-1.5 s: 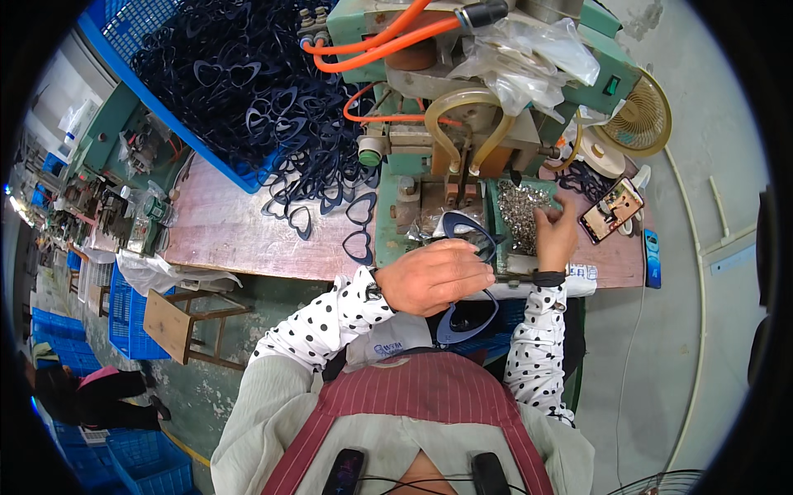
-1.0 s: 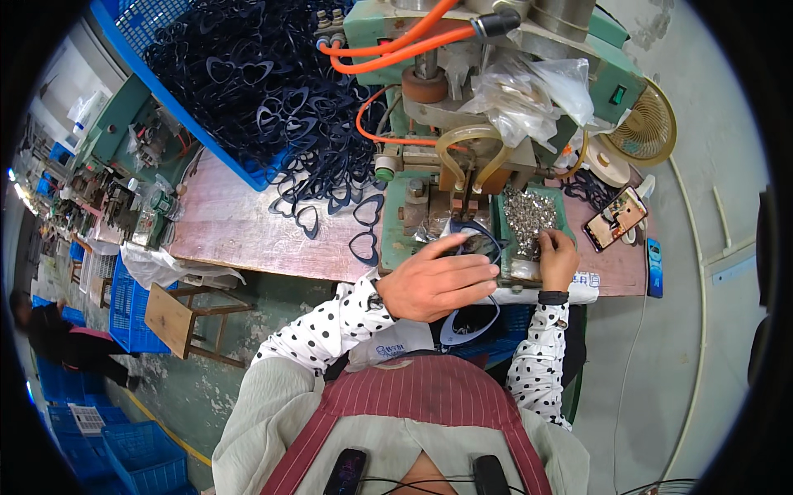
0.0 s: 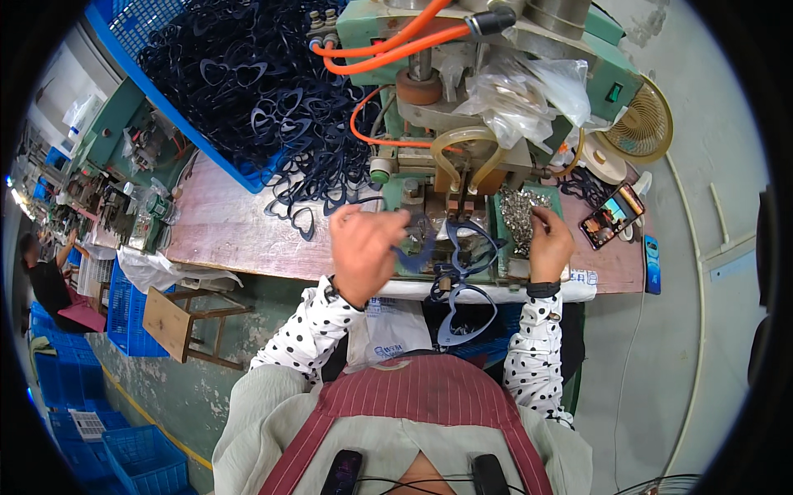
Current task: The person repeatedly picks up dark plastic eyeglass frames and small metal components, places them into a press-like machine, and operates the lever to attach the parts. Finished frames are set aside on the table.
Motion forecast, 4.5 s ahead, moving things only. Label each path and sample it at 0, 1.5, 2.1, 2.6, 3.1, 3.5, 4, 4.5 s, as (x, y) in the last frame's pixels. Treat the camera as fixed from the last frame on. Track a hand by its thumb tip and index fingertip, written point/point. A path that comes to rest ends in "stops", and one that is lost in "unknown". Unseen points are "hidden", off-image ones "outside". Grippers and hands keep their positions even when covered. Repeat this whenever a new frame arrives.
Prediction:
navy heart-shaped eyeglass frame: (399, 235) (470, 283) (467, 280) (467, 280) (467, 280) hidden hidden hidden
navy heart-shaped eyeglass frame: hidden hidden hidden hidden (366, 197) (457, 288) (468, 283) (468, 280)
left hand: (389, 235)/(404, 214) (463, 297)/(490, 288) (308, 157)/(295, 173) (331, 195)/(323, 203) (365, 201)/(367, 183) (455, 294)/(474, 281) (465, 294)/(486, 276) (338, 166)/(319, 158)
right hand: (536, 218)/(536, 210) (528, 233)/(535, 232) (549, 228)/(550, 227) (543, 224)/(542, 220) (470, 222)/(490, 200) (481, 212)/(505, 188) (525, 235)/(535, 225) (535, 225)/(539, 223)

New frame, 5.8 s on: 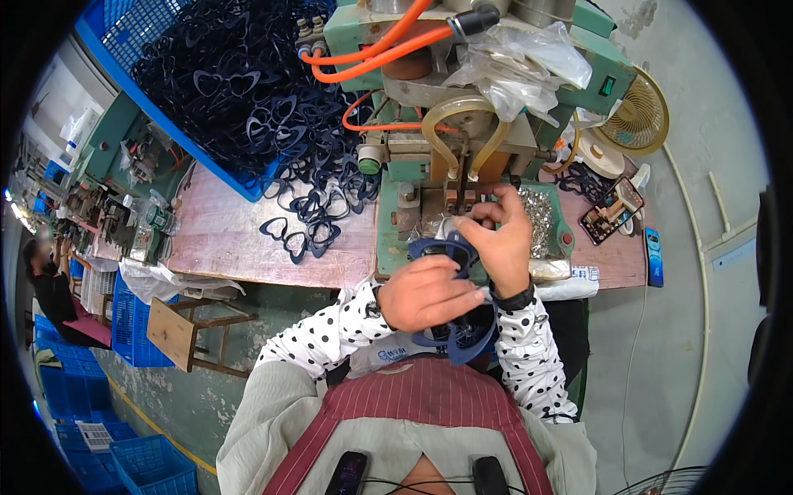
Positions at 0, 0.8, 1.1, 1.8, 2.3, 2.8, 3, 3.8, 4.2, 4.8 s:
navy heart-shaped eyeglass frame: (451, 301) (470, 282) (468, 280) (468, 280) hidden hidden hidden hidden hidden hidden
navy heart-shaped eyeglass frame: hidden hidden hidden hidden (451, 279) (463, 300) (466, 282) (430, 283) stops
left hand: (457, 303)/(478, 292) (459, 295)/(490, 284) (393, 243)/(395, 233) (308, 191)/(300, 196) (452, 288)/(469, 267) (458, 313)/(484, 299) (459, 297)/(489, 282) (412, 300)/(413, 269) (295, 249)/(291, 232) (278, 231)/(272, 238)
right hand: (457, 220)/(478, 193) (533, 237)/(539, 232) (546, 224)/(547, 222) (536, 224)/(538, 219) (467, 230)/(480, 204) (467, 215)/(490, 188) (542, 218)/(554, 204) (637, 234)/(623, 228) (591, 218)/(620, 226) (532, 239)/(545, 232)

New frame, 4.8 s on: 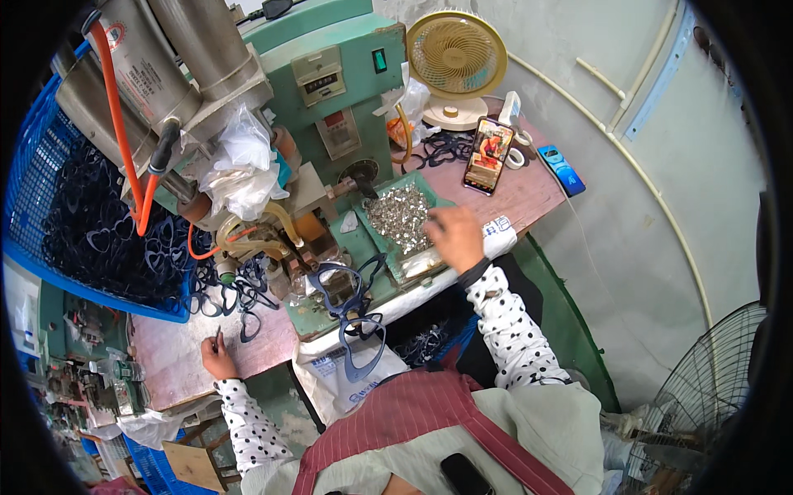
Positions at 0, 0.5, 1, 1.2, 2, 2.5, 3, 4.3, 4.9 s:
navy heart-shaped eyeglass frame: (218, 340) (224, 315) (196, 270) (206, 301) (214, 256) (240, 271) (368, 307) (352, 319) hidden
navy heart-shaped eyeglass frame: hidden hidden hidden hidden hidden hidden hidden (209, 301) (321, 328)
left hand: (218, 336)/(217, 344) (225, 313)/(224, 301) (215, 273)/(215, 259) (220, 292)/(219, 277) (221, 267)/(223, 259) (247, 278)/(240, 271) (362, 322)/(368, 303) (218, 304)/(202, 296) (360, 322)/(357, 302)
right hand: (424, 229)/(433, 216) (405, 223)/(403, 218) (348, 243)/(344, 233) (367, 229)/(364, 219) (320, 264)/(335, 241) (322, 254)/(337, 233) (424, 209)/(430, 198) (398, 217)/(396, 210) (334, 264)/(337, 231)

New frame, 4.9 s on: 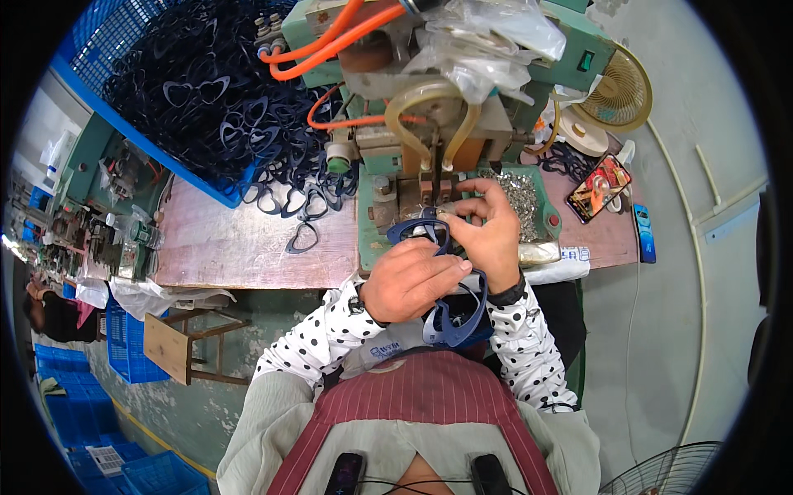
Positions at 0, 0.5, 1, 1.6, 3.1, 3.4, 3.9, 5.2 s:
navy heart-shaped eyeglass frame: (440, 278) (405, 273) (452, 279) (453, 285) (449, 274) (449, 274) hidden hidden
navy heart-shaped eyeglass frame: hidden hidden hidden hidden (318, 206) (389, 260) (453, 277) (434, 276)
navy heart-shaped eyeglass frame: (307, 222) (307, 222) (307, 222) (307, 222) (307, 222) (307, 222) (307, 222) (297, 252)
left hand: (450, 285)/(466, 266) (417, 269)/(438, 246) (448, 292)/(480, 277) (441, 292)/(469, 274) (317, 211)/(319, 205) (395, 263)/(404, 242) (452, 289)/(468, 268) (290, 272)/(288, 264)
right hand: (445, 217)/(462, 187) (436, 209)/(460, 173) (495, 191)/(515, 168) (518, 212)/(521, 210) (444, 222)/(459, 195) (440, 207)/(462, 175) (527, 225)/(536, 211) (500, 204)/(501, 199)

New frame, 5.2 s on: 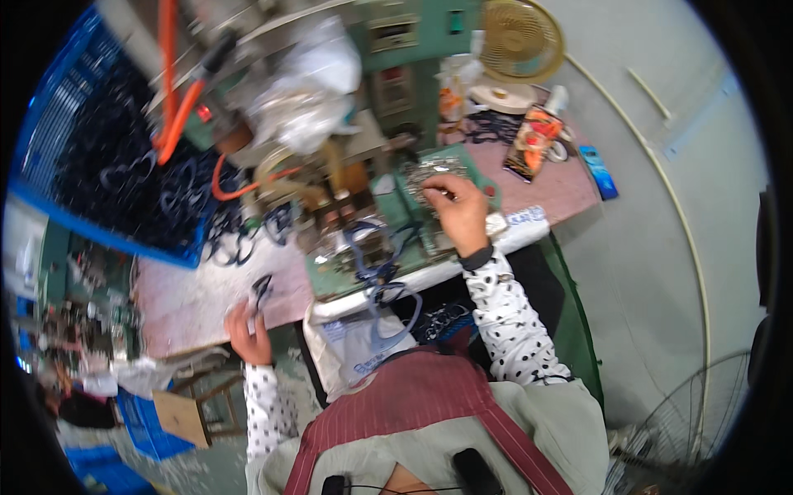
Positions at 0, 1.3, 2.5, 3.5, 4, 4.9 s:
navy heart-shaped eyeglass frame: (259, 295) (396, 276) (377, 285) hidden hidden hidden
navy heart-shaped eyeglass frame: hidden hidden hidden (366, 293) (380, 283) (382, 284)
left hand: (257, 315)/(252, 309) (385, 289)/(392, 270) (274, 256)/(268, 255) (355, 277)/(372, 269) (369, 266)/(381, 256) (271, 218)/(260, 232)
right hand: (427, 193)/(426, 188) (455, 197)/(458, 179) (449, 193)/(450, 192) (368, 208)/(381, 170) (451, 203)/(455, 192) (450, 189)/(451, 187)

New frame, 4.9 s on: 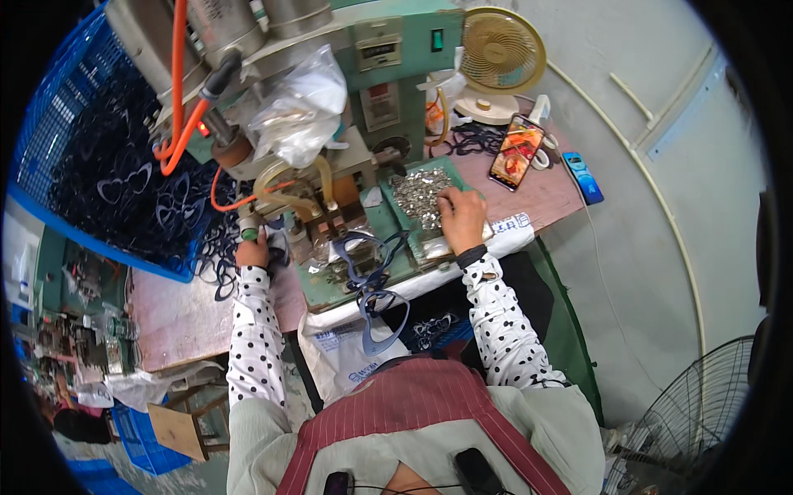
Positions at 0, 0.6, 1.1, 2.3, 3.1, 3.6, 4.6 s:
navy heart-shaped eyeglass frame: hidden (255, 249) (319, 286) (372, 287) (372, 287) (372, 287) hidden
tangled navy heart-shaped eyeglass frames: hidden hidden hidden hidden (248, 269) (209, 220) (379, 289)
left hand: (265, 230)/(254, 244) (263, 247)/(260, 240) (325, 286)/(329, 269) (240, 278)/(240, 268) (259, 267)/(255, 257) (222, 222)/(238, 214) (382, 300)/(390, 283)
right hand: (440, 200)/(441, 198) (377, 227)/(369, 213) (349, 229)/(363, 191) (445, 199)/(446, 199) (423, 195)/(423, 188) (356, 227)/(359, 203) (450, 191)/(459, 175)

